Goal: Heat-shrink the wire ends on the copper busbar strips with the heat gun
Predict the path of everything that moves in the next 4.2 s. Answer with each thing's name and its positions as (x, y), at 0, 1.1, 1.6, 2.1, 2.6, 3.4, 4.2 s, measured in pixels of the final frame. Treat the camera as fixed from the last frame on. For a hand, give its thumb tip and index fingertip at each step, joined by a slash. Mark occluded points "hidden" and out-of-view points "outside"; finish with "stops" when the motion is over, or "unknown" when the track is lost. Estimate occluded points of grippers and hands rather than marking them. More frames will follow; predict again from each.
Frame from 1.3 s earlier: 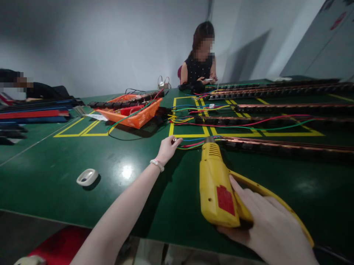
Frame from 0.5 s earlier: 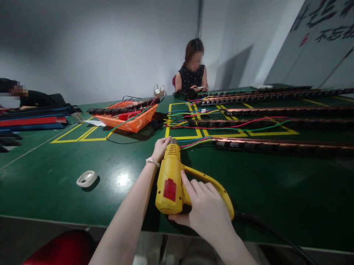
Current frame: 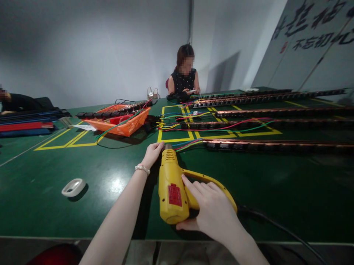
yellow heat gun: (173, 187) (199, 177) (174, 182) (161, 185) (168, 185) (200, 173) (178, 180)
short copper busbar strip with multicolored wires: (279, 147) (285, 147) (288, 146) (295, 147) (294, 148) stops
right hand: (178, 227)/(183, 176) (202, 208)/(210, 169) (173, 217)/(185, 174) (164, 226)/(175, 177) (190, 213)/(184, 185) (220, 196)/(227, 190) (199, 204)/(203, 194)

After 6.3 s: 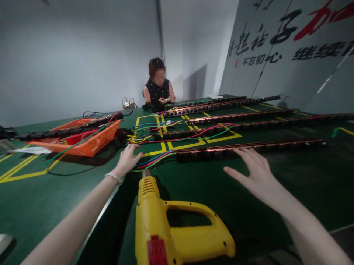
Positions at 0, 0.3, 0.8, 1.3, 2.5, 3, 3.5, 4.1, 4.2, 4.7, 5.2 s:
yellow heat gun: (155, 230) (155, 230) (155, 230) (155, 230) (155, 230) (155, 230) (155, 230) (147, 228) (147, 228) (154, 240) (150, 237)
short copper busbar strip with multicolored wires: (249, 150) (245, 149) (238, 148) (237, 149) (184, 141) (182, 141) (202, 129) (195, 132) stops
long copper busbar strip with red and green wires: (235, 128) (235, 128) (235, 128) (233, 126) hidden hidden (253, 128) (243, 134) (242, 134) (242, 137) (250, 136)
left hand: (141, 152)/(139, 148) (159, 144)/(156, 132) (157, 142)/(158, 132) (155, 146)/(154, 138) unknown
right hand: (226, 165)/(233, 149) (232, 154)/(244, 144) (224, 160)/(235, 145) (223, 160)/(232, 145) (178, 150)/(180, 138) (184, 136)/(187, 132) (186, 144)/(188, 146) (158, 217)/(155, 200) (154, 209)/(152, 197) (152, 204)/(161, 215) (150, 205)/(162, 215)

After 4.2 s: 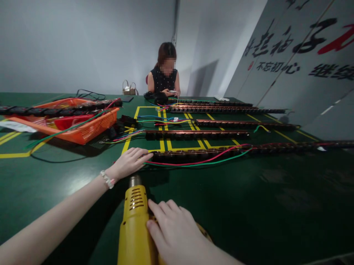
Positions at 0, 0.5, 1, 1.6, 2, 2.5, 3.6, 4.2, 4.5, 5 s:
yellow heat gun: (136, 230) (138, 257) outside outside outside outside (133, 194) (102, 245) (90, 256) (119, 248)
long copper busbar strip with red and green wires: (249, 149) (251, 155) (263, 159) (259, 165) (249, 167) (248, 167) (245, 158) (242, 164) (244, 165) (244, 168)
left hand: (145, 161)/(153, 155) (146, 155)/(151, 150) (129, 147)/(135, 142) (121, 173)/(115, 185) (115, 168)/(117, 174) (119, 170)/(119, 173) (127, 156)/(126, 158) (116, 164)/(113, 173) (114, 161)/(113, 167) (113, 163)/(106, 173)
right hand: (148, 221)/(146, 203) (146, 215)/(153, 225) (145, 219)/(155, 225) outside/(145, 230) outside/(146, 229) outside/(126, 224) (122, 227)/(145, 171) outside/(116, 208) outside/(107, 216) outside/(132, 208)

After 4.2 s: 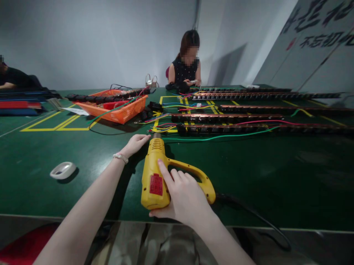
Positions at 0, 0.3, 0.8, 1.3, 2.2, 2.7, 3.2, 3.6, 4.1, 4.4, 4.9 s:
yellow heat gun: (157, 175) (150, 179) (168, 177) (203, 171) (179, 175) (152, 175) (144, 177) (141, 181) (178, 172) (195, 171) (186, 173)
left hand: (152, 136)/(148, 145) (150, 134)/(147, 141) (150, 135)/(143, 144) (149, 135)/(143, 144) (148, 133)/(143, 144) (147, 133)/(144, 141) (148, 135)/(145, 141) (146, 135)/(145, 140) stops
right hand: (149, 216)/(160, 159) (143, 221)/(154, 164) (166, 219)/(172, 162) (201, 206)/(208, 157) (171, 207)/(188, 161) (144, 208)/(158, 160) (137, 213)/(151, 161) (134, 215)/(147, 165) (171, 210)/(185, 159) (188, 204)/(203, 159) (177, 205)/(194, 160)

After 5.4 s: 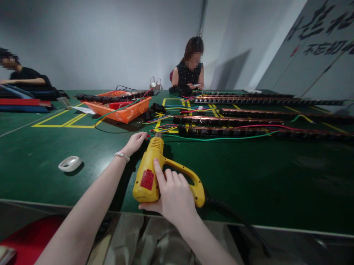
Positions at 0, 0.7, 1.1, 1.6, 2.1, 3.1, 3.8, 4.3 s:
yellow heat gun: (149, 173) (145, 174) (175, 170) (187, 170) (184, 158) (177, 154) (155, 161) (153, 165)
right hand: (143, 201)/(157, 159) (136, 209)/(151, 160) (168, 205)/(180, 159) (179, 205)/(193, 159) (175, 185)/(192, 149) (178, 139)/(187, 133) (153, 146)/(162, 135) (152, 149)/(159, 137)

